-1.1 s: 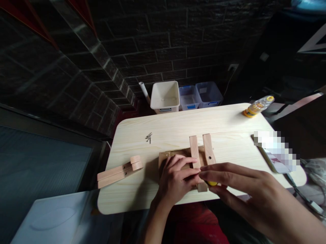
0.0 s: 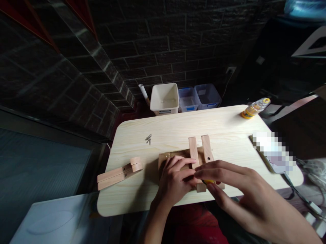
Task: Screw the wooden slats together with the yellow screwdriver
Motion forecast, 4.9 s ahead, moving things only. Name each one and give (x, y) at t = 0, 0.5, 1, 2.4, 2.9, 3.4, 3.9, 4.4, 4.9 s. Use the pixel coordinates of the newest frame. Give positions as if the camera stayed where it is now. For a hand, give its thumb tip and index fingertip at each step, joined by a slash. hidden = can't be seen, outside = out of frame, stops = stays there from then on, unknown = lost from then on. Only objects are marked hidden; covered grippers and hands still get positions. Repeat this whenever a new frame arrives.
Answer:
yellow and black screwdriver: (208, 182) (208, 182) (210, 180) (205, 182) (205, 175) (201, 182) (203, 188) (204, 182) (204, 180)
right hand: (212, 191)/(192, 181) (218, 192)/(195, 178) (216, 189)/(196, 176) (206, 192)/(194, 182) (213, 181)/(200, 172) (204, 193)/(191, 183) (206, 197)/(193, 192) (204, 193)/(197, 185) (209, 187)/(198, 183)

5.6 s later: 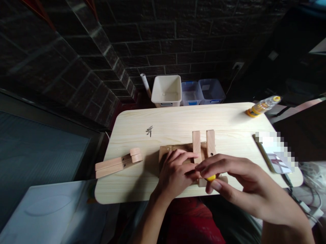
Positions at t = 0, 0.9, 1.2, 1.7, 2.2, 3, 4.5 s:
right hand: (213, 186)/(201, 180) (216, 182)/(200, 173) (213, 183)/(206, 180) (212, 188)/(202, 184) (212, 186)/(207, 181) (212, 184)/(201, 177) (215, 181)/(207, 176)

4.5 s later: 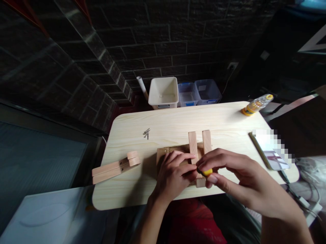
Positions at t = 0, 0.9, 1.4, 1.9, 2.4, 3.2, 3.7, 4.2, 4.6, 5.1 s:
right hand: (209, 180)/(200, 176) (204, 183)/(197, 176) (209, 180)/(193, 173) (206, 182)/(197, 180) (210, 185)/(200, 179) (208, 183)/(198, 173) (211, 180)/(200, 173) (208, 182)/(198, 176) (213, 177)/(198, 168) (212, 178)/(204, 173)

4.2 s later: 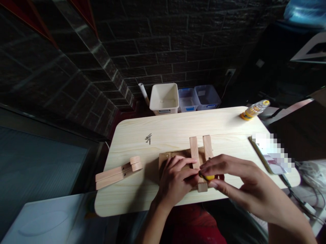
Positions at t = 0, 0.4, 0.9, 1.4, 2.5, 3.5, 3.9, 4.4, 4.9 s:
yellow and black screwdriver: (208, 177) (208, 174) (209, 173) (208, 178) (208, 175) (208, 178) (209, 179) (212, 180) (211, 183)
right hand: (210, 186)/(201, 180) (215, 181)/(201, 173) (214, 182)/(206, 177) (212, 188)/(202, 185) (213, 184)/(199, 170) (210, 188)/(200, 177) (210, 188)/(201, 182) (215, 191)/(198, 179) (211, 193)/(198, 188)

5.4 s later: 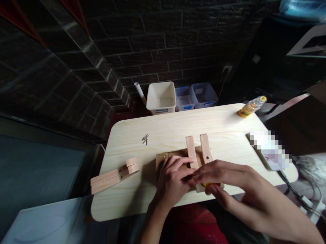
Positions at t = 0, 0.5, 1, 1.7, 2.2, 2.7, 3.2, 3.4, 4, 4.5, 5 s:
yellow and black screwdriver: (205, 184) (204, 182) (204, 181) (204, 184) (204, 179) (204, 179) (204, 181) (204, 179) (207, 177) (206, 179) (203, 177)
right hand: (209, 194)/(192, 187) (208, 191)/(194, 185) (209, 190)/(194, 182) (209, 190)/(193, 186) (209, 188)/(196, 180) (208, 188)/(195, 181) (208, 189)/(194, 183) (208, 188)/(194, 179) (215, 186)/(200, 179) (211, 189)/(200, 180) (207, 189)/(199, 181)

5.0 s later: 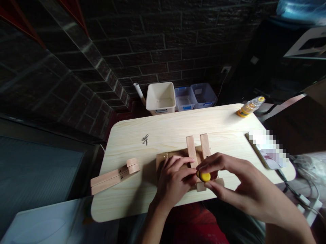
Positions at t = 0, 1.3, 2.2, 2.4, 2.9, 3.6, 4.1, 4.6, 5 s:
right hand: (208, 187)/(200, 179) (211, 186)/(196, 180) (206, 192)/(196, 186) (207, 190)/(193, 186) (209, 186)/(193, 183) (207, 189)/(196, 185) (210, 185)/(198, 183) (209, 188)/(199, 186) (211, 184)/(199, 181)

